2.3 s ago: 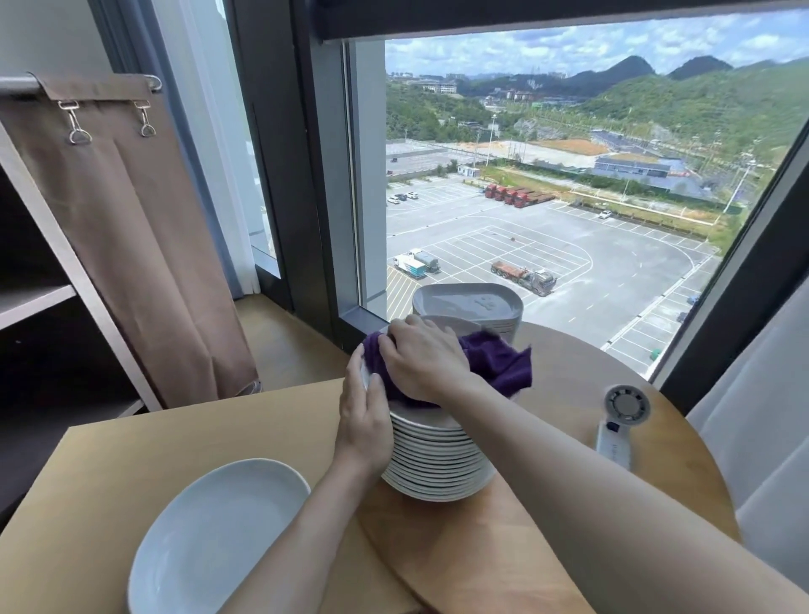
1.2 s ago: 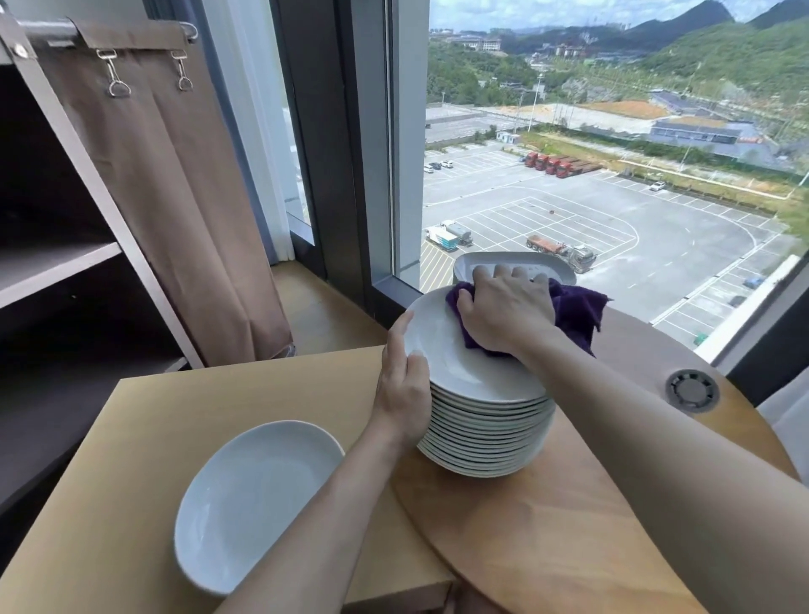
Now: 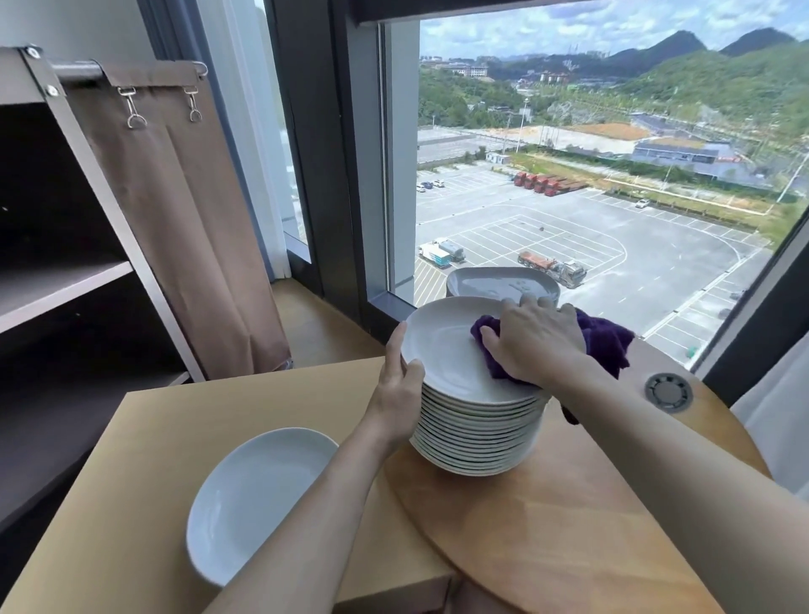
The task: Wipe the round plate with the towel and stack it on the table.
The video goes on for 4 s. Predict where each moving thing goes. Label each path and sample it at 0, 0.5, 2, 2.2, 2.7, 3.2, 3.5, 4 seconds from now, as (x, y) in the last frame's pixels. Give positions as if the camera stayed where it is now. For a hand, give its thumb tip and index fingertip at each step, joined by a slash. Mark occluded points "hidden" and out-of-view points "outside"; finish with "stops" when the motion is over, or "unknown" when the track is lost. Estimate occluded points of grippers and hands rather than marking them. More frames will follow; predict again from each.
purple towel: (584, 342) (533, 321) (533, 372) (534, 379) (541, 373) (481, 394) (377, 464) (351, 540)
round white plate: (474, 351) (474, 351) (486, 353) (483, 354) (479, 358) (404, 374) (288, 450) (246, 523)
left hand: (417, 355)/(406, 320) (417, 357)/(404, 322) (428, 397)/(450, 388) (421, 395)/(449, 383) (418, 400)/(436, 401) (321, 417)/(347, 428) (202, 518)/(247, 516) outside
right hand: (482, 322)/(508, 312) (448, 304)/(461, 302) (517, 364)/(533, 352) (525, 364)/(536, 357) (530, 357)/(541, 345) (466, 388)/(475, 360) (358, 484)/(373, 429) (331, 559)/(342, 506)

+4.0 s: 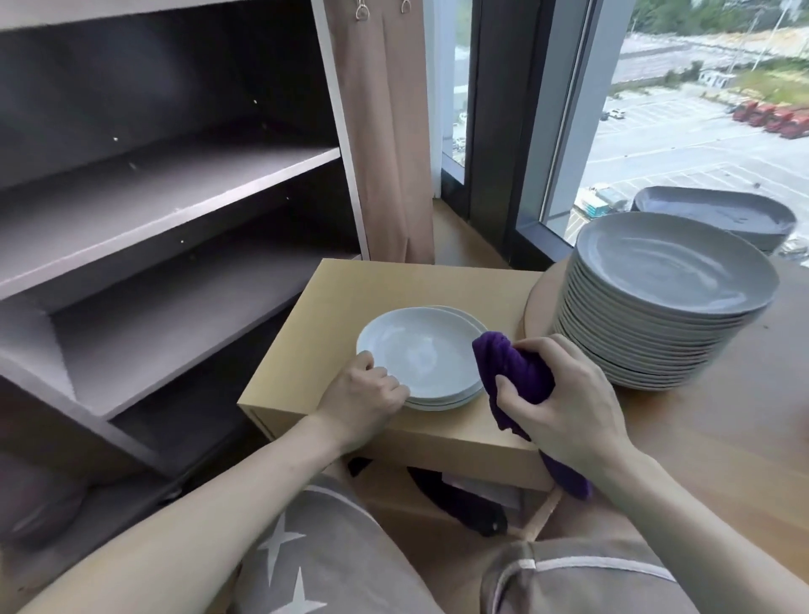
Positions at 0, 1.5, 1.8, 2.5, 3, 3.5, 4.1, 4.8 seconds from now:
purple towel: (516, 377) outside outside (742, 267) (779, 312) (793, 262) (701, 280) (792, 259)
left hand: (351, 405)/(367, 419) (622, 256)/(611, 213) (598, 268)/(590, 220) (601, 252)/(599, 220) (601, 258)/(590, 216) (602, 261)/(587, 218) (601, 255)/(594, 216) (602, 260)/(596, 223)
right hand: (500, 382)/(508, 353) (707, 247)/(727, 243) (692, 253)/(713, 237) (642, 250)/(639, 225) (673, 278)/(683, 266) (672, 239)/(669, 217) (628, 263)/(609, 249) (668, 236)/(677, 222)

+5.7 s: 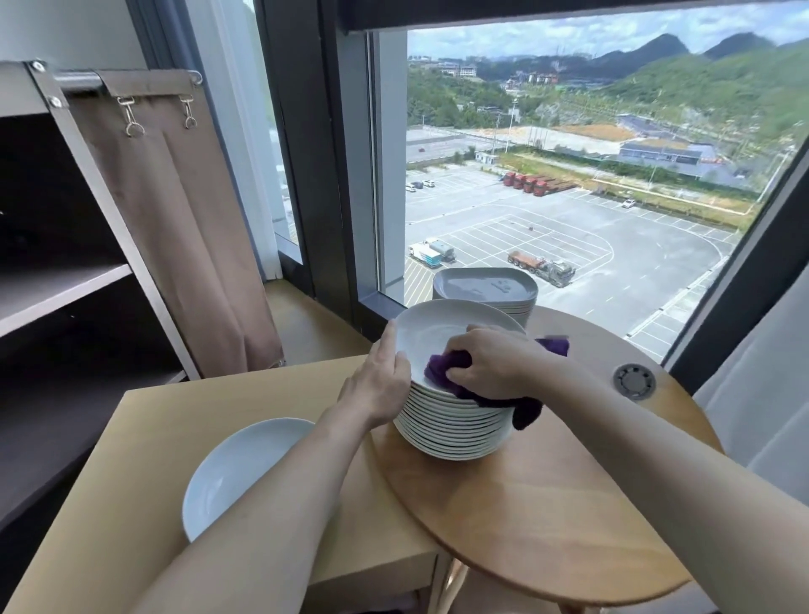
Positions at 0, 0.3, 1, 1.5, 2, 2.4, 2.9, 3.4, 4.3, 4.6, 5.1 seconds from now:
purple towel: (506, 377) (565, 341) (509, 330) (487, 369) (517, 324) (495, 343) (516, 358) (472, 361) (542, 369) stops
left hand: (403, 348)/(393, 316) (404, 350)/(414, 317) (404, 346)/(397, 316) (409, 345)/(401, 317) (404, 358)/(396, 318) (413, 336)/(404, 315) (403, 346)/(402, 315) (400, 350)/(396, 318) (443, 390)/(450, 387) (444, 385)/(452, 383) (432, 376)/(445, 382)
right hand: (446, 366)/(445, 363) (478, 336)/(487, 324) (435, 319)/(432, 314) (435, 353)/(455, 362) (441, 314)/(448, 309) (414, 327)/(411, 324) (425, 355)/(443, 357) (453, 375)/(476, 336) (533, 363)/(557, 338) stops

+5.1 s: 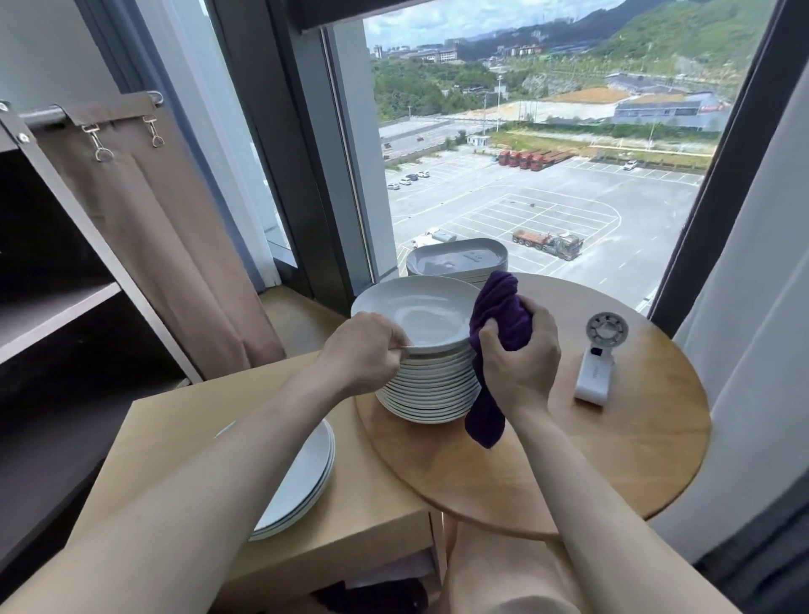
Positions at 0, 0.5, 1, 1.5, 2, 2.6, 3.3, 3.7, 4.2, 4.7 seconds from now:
purple towel: (502, 329) (463, 339) (403, 343) (333, 461) (336, 454) (374, 382) (466, 337) (517, 316) (485, 301) (438, 341)
round white plate: (418, 313) (388, 315) (296, 350) (253, 436) (253, 463) stops
left hand: (396, 345)/(410, 349) (363, 354)/(363, 347) (267, 404)/(268, 401) (234, 497)/(235, 487) (236, 535)/(248, 522) (256, 502)/(262, 474) (391, 337)/(361, 302) (391, 338)/(360, 300) (398, 331)/(362, 298) (382, 339)/(363, 299)
right hand: (491, 319)/(512, 298) (451, 336)/(470, 305) (390, 347)/(406, 301) (322, 479)/(322, 426) (327, 471)/(328, 420) (362, 385)/(369, 341) (449, 325)/(459, 315) (446, 307)/(452, 286) (407, 305)/(407, 286) (399, 345)/(391, 335)

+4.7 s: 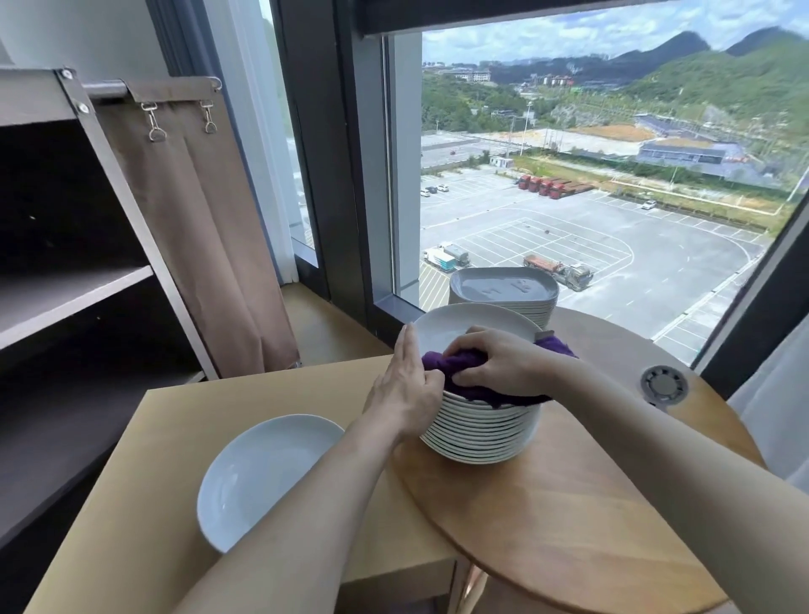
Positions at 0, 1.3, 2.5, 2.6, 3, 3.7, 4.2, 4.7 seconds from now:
purple towel: (493, 377) (501, 363) (508, 345) (502, 353) (511, 372) (545, 337) (518, 351) (516, 363)
right hand: (451, 375)/(441, 363) (435, 341)/(420, 336) (428, 319)/(437, 321) (420, 326)/(429, 328) (440, 350)/(456, 353) (476, 316)/(480, 304) (428, 331)/(428, 328) (464, 346)/(459, 348)

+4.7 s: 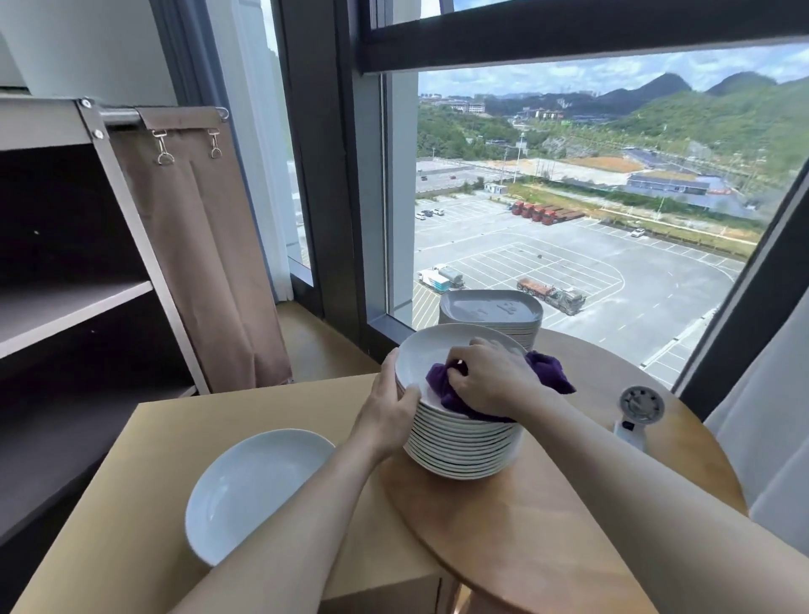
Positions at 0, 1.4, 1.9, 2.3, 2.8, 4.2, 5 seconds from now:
purple towel: (499, 382) (503, 381) (502, 381) (498, 365) (519, 400) (516, 412) (390, 460)
round white plate: (460, 365) (460, 365) (460, 365) (460, 365) (465, 368) (465, 371) (314, 396)
left hand: (418, 381)/(408, 347) (411, 386)/(394, 352) (414, 382)/(393, 350) (414, 379)/(395, 351) (448, 418)/(450, 414) (442, 387)/(438, 389) (282, 443)/(278, 442)
right hand: (450, 366)/(446, 368) (421, 384)/(432, 360) (420, 385)/(448, 365) (481, 382)/(501, 339) (504, 398)/(519, 365) (484, 408)/(529, 369) (355, 492)/(391, 415)

